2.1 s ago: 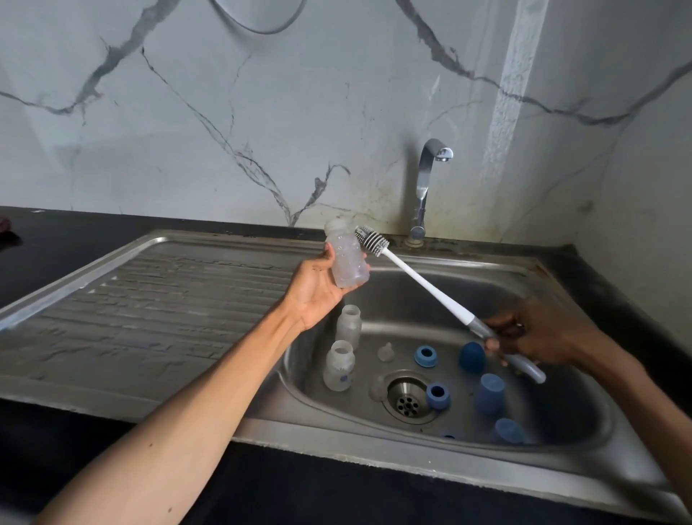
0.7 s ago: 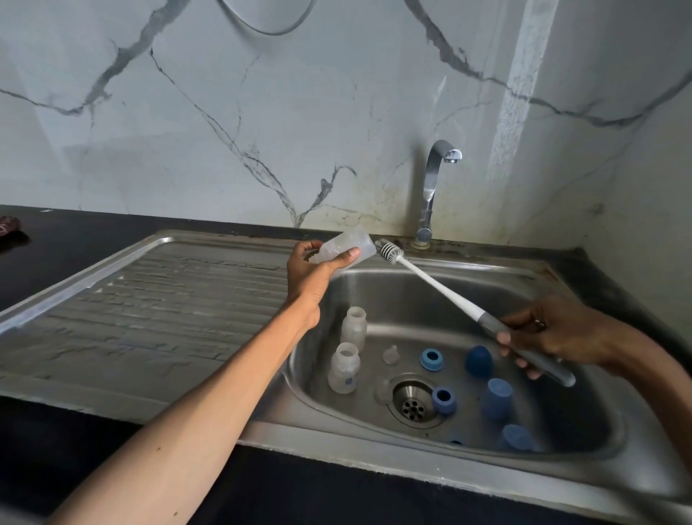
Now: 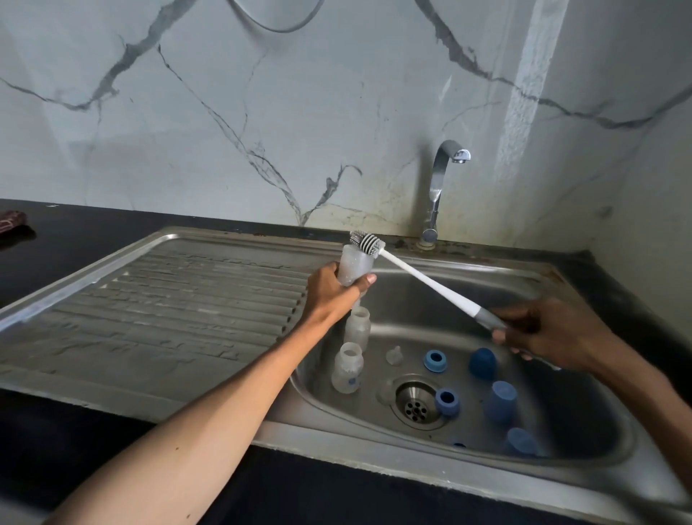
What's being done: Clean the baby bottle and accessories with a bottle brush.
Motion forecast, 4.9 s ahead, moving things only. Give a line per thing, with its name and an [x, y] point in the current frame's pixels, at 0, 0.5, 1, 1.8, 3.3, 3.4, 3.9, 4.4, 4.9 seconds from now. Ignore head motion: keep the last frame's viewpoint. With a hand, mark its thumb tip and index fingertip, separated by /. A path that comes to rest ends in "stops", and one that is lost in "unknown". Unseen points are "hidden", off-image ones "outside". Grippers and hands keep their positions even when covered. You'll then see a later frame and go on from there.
white and grey bottle brush: [454, 298] [462, 282] [462, 282] [459, 274] [450, 291] [454, 288] [461, 287] [466, 277] [470, 284]
clear baby bottle: [355, 268] [366, 265] [368, 271] [364, 269] [345, 256] [351, 254] [347, 253] [369, 265] [356, 269]
left hand: [371, 277]/[353, 276] [379, 281]/[363, 267] [379, 290]/[365, 269] [380, 275]/[369, 269] [358, 257]/[354, 250] [364, 258]/[358, 249] [360, 259]/[351, 254] [376, 266]/[361, 266] [372, 277]/[355, 271]
right hand: [495, 334]/[483, 312] [517, 317]/[504, 297] [529, 316]/[516, 289] [520, 312]/[511, 285] [502, 325]/[492, 301] [506, 324]/[496, 300] [521, 321]/[511, 301] [521, 317]/[508, 298] [533, 324]/[517, 302]

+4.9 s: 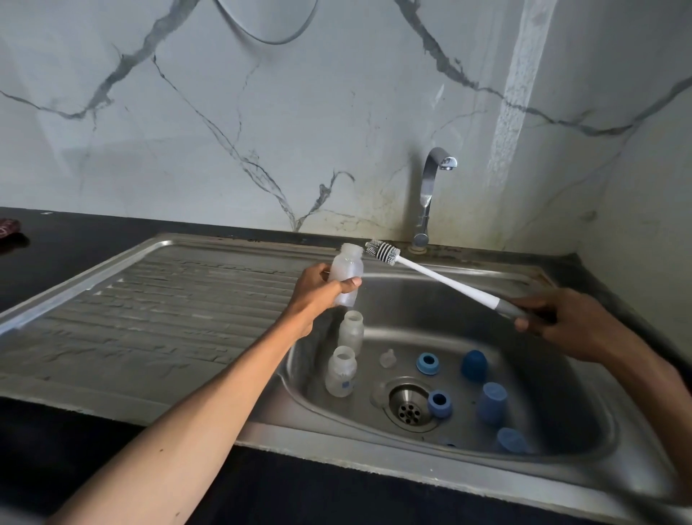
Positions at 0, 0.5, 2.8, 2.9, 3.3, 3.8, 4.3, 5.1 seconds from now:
white and grey bottle brush: [458, 287] [470, 300] [446, 324] [450, 327] [468, 326] [466, 315] [454, 313] [438, 286]
clear baby bottle: [346, 274] [364, 321] [342, 405] stops
clear bottle nipple: hidden hidden hidden hidden [398, 345] [369, 301] [362, 299] [355, 262]
left hand: [363, 281]/[347, 276] [365, 336]/[364, 304] unknown
right hand: [519, 325]/[504, 304] [525, 334]/[516, 312] [495, 351]/[493, 334] [500, 349]/[497, 332] [526, 344]/[516, 327] [537, 336]/[521, 313] [527, 333]/[508, 319] [496, 326]/[491, 298]

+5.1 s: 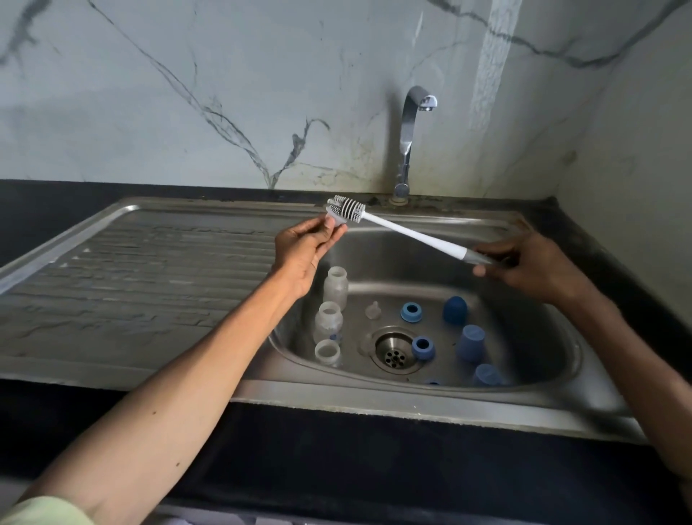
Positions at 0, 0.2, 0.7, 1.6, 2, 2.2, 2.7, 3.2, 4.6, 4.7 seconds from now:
clear bottle nipple: [334, 217] [332, 228] [335, 223] [346, 225] [338, 225] [341, 226] [337, 225] [340, 222] [318, 218] [327, 222]
left hand: [333, 227]/[334, 221] [332, 236]/[332, 232] [334, 230]/[337, 226] [345, 232]/[350, 231] [336, 227]/[339, 226] [338, 232]/[337, 228] [337, 231]/[336, 227] [340, 229]/[341, 228] [326, 232]/[321, 210] [336, 237]/[334, 218]
right hand: [476, 271]/[471, 245] [471, 280]/[465, 248] [473, 276]/[467, 247] [477, 275]/[474, 241] [485, 275]/[481, 240] [483, 272]/[478, 242] [481, 274]/[476, 245] [493, 272]/[488, 241] [477, 274]/[471, 245] [478, 272]/[473, 243]

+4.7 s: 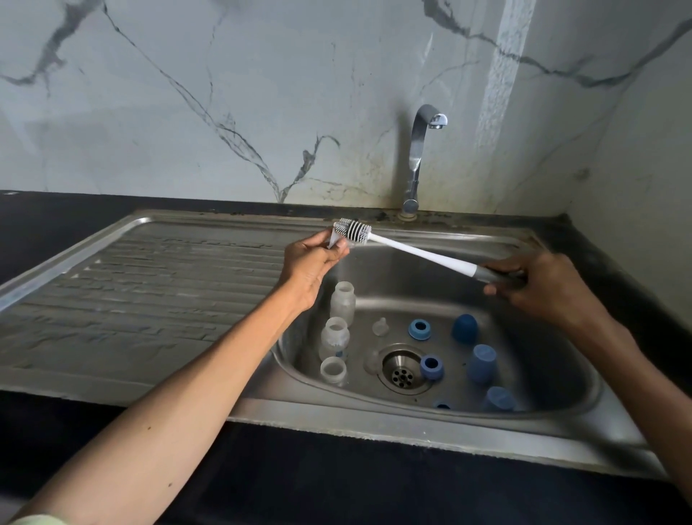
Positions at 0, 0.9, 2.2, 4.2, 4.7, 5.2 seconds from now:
white and grey bottle brush: [426, 254] [436, 258] [421, 252] [445, 268] stops
left hand: [345, 252]/[342, 233] [339, 241]/[342, 226] [338, 236]/[340, 237] [392, 381]/[398, 366] unknown
right hand: [490, 290]/[485, 261] [504, 290]/[501, 257] [482, 288]/[480, 259] [498, 297]/[493, 274] stops

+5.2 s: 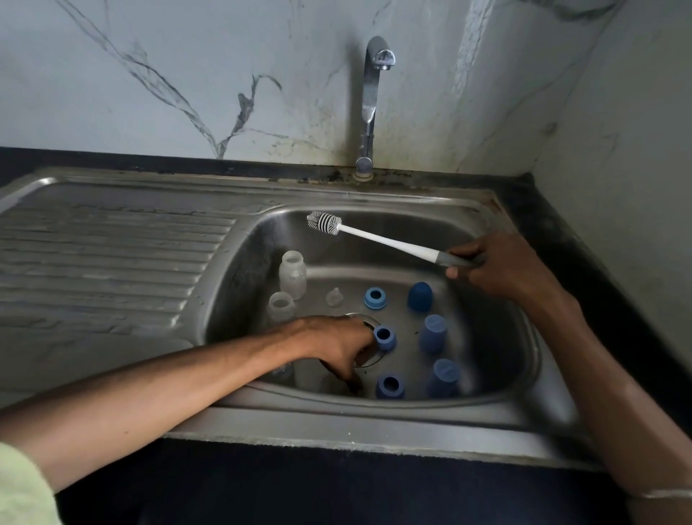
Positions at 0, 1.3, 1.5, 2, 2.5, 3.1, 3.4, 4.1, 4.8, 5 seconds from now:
white and grey bottle brush: [397, 245] [400, 232] [392, 238] [365, 237] [363, 244] [359, 244] [366, 236] [385, 230] [361, 234] [365, 233]
blue bottle screw ring: [390, 388] [353, 259] [288, 228] [271, 219] [272, 215] [269, 211] [268, 211] [262, 210] stops
left hand: [369, 382]/[370, 353] [348, 268]/[355, 248] [284, 235]/[292, 219] [259, 211]/[279, 215] [263, 210]/[280, 210] [263, 210]/[280, 207] [260, 205]/[277, 210] [262, 215]/[265, 198] [273, 215]/[264, 196] [277, 214]/[267, 192]
right hand: [450, 272]/[446, 247] [459, 255]/[453, 238] [453, 263]/[447, 250] [424, 265]/[417, 246] [417, 264]/[409, 244] [407, 260]/[404, 244] [417, 253]/[412, 243] [437, 248]/[433, 249] [406, 259]/[403, 241] [408, 262]/[407, 242]

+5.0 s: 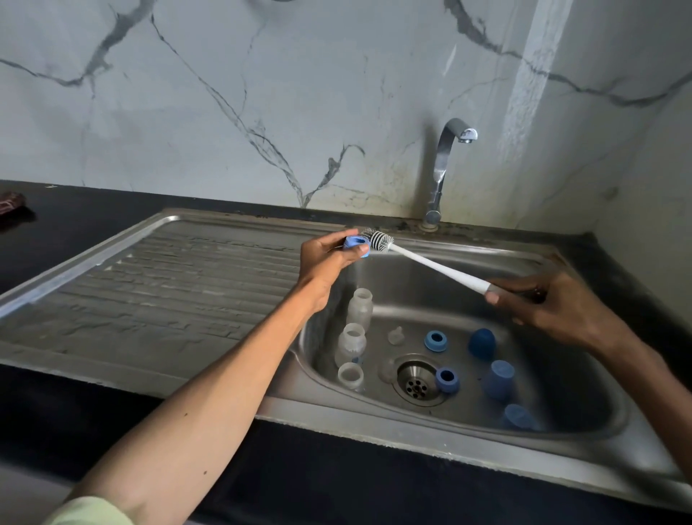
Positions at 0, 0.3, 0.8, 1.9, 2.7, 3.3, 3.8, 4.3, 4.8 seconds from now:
white and grey bottle brush: [448, 271] [447, 272] [448, 265] [457, 258] [452, 262] [446, 273] [442, 269] [442, 265] [448, 261]
left hand: [366, 252]/[358, 234] [364, 251]/[358, 234] [354, 241]/[354, 234] [367, 244]/[369, 239] [356, 235]/[357, 235] [358, 247]/[351, 240] [364, 251]/[360, 245] [352, 245]/[352, 244] [365, 251]/[366, 248]
right hand: [491, 297]/[485, 281] [493, 303]/[484, 284] [493, 305]/[489, 277] [511, 298]/[512, 266] [508, 301]/[507, 265] [496, 307]/[493, 278] [485, 301]/[482, 272] [490, 295]/[491, 262] [496, 294]/[498, 261]

